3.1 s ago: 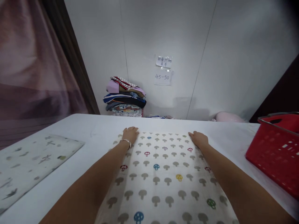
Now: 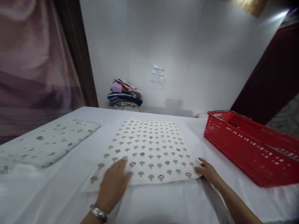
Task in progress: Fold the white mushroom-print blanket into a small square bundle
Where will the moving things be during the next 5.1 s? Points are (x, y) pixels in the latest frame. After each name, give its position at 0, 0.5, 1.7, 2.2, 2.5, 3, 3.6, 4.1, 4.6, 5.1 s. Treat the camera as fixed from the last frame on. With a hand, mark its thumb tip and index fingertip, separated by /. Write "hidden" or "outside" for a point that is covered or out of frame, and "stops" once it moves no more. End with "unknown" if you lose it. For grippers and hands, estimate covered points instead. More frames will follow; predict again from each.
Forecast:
white mushroom-print blanket: (149, 141) (147, 142) (141, 164) (136, 140) (152, 94) (152, 131) (152, 137) stops
left hand: (127, 173)/(127, 161) (193, 170)/(192, 156) unknown
right hand: (196, 166)/(198, 158) (195, 156)/(196, 147) (211, 153)/(202, 141) (186, 111)/(186, 109) (193, 73)/(196, 68) (182, 154)/(183, 153) (188, 165)/(186, 162) (181, 174)/(177, 167) (161, 171)/(157, 170) (162, 170)/(158, 170)

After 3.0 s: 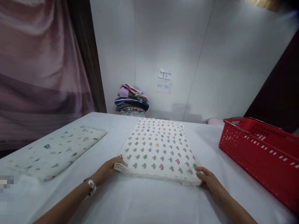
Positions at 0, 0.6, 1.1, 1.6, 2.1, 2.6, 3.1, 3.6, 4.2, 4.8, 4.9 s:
white mushroom-print blanket: (160, 141) (161, 148) (161, 150) stops
left hand: (123, 166)/(125, 166) (116, 182)/(119, 180) (127, 199)/(133, 188) (153, 191)/(154, 190) (153, 188)/(154, 192) (153, 193)/(153, 193) (152, 188)/(152, 190) (152, 190)/(151, 194) (152, 185)/(152, 187) (152, 188)/(151, 190) (152, 187)/(151, 189)
right hand: (196, 171)/(196, 169) (204, 186)/(202, 181) (197, 200)/(192, 190) (172, 192)/(168, 190) (173, 192)/(168, 190) (172, 195)/(168, 192) (174, 192)/(169, 189) (173, 193)/(168, 191) (173, 189)/(169, 185) (172, 191)/(167, 188) (173, 191)/(167, 187)

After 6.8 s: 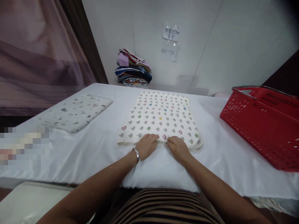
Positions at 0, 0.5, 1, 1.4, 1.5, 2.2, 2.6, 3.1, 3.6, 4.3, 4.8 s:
left hand: (156, 143)/(156, 145) (156, 143)/(155, 147) (157, 144)/(157, 145) (157, 144)/(157, 144) (157, 144)/(157, 144) (159, 143)/(159, 143) (159, 144)/(158, 147) (159, 144)/(160, 145) (157, 143)/(161, 140) (157, 146)/(159, 146) (157, 143)/(158, 145)
right hand: (169, 145)/(167, 146) (169, 145)/(167, 146) (166, 145)/(164, 142) (166, 143)/(164, 142) (167, 143)/(164, 142) (167, 143)/(163, 141) (166, 143)/(163, 141) (164, 147)/(162, 143) (168, 143)/(164, 141) (168, 144)/(166, 146) (168, 145)/(165, 146)

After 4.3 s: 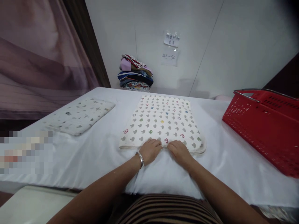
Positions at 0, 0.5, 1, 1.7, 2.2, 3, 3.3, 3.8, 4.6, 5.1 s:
left hand: (160, 149)/(161, 150) (159, 147)/(160, 148) (160, 148)/(161, 148) (160, 148)/(160, 147) (142, 146)/(146, 146) (119, 150)/(120, 152) (114, 150)/(115, 153) (118, 144)/(117, 151) (117, 140)/(114, 143) (139, 138)/(137, 133)
right hand: (170, 148)/(168, 149) (170, 148)/(168, 150) (170, 147)/(166, 145) (167, 148)/(165, 146) (168, 149)/(165, 149) (169, 150)/(164, 147) (170, 151)/(163, 150) (170, 151)/(163, 149) (165, 149)/(161, 149) (163, 149)/(161, 149)

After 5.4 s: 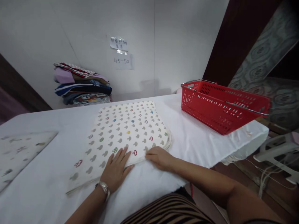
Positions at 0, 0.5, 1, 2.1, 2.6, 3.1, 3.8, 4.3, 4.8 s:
left hand: (132, 165)/(132, 152) (159, 148)/(157, 144) (168, 141)/(167, 143) (171, 141)/(168, 146) (169, 140)/(167, 146) (170, 141)/(168, 144) (168, 140)/(168, 143) (169, 143)/(170, 141) (166, 148)/(169, 140)
right hand: (151, 160)/(145, 160) (174, 140)/(173, 138) (171, 140)/(170, 140) (171, 139)/(171, 141) (171, 140)/(172, 140) (171, 139)/(172, 140) (171, 138)/(172, 141) (171, 137)/(172, 141) (171, 139)/(172, 138)

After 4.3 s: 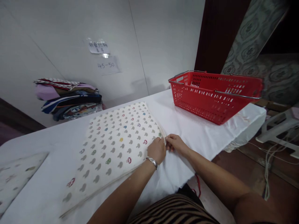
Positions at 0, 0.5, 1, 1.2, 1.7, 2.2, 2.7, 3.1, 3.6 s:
white mushroom-print blanket: (120, 133) (120, 135) (119, 135) (121, 135) (123, 137) (122, 136) (118, 136) (117, 135) (115, 142)
left hand: (163, 145)/(164, 142) (161, 151)/(163, 141) (158, 155)/(162, 149) (160, 154)/(163, 151) (161, 155)/(162, 151) (123, 176)/(127, 169) (74, 209)/(87, 185) (70, 209)/(83, 188) unknown
right hand: (165, 138)/(166, 141) (165, 140)/(166, 138) (167, 141)/(164, 140) (168, 143)/(166, 142) (166, 155)/(162, 154) (167, 154)/(162, 150) (164, 153)/(159, 151) (163, 152)/(157, 151) (155, 178)/(154, 182)

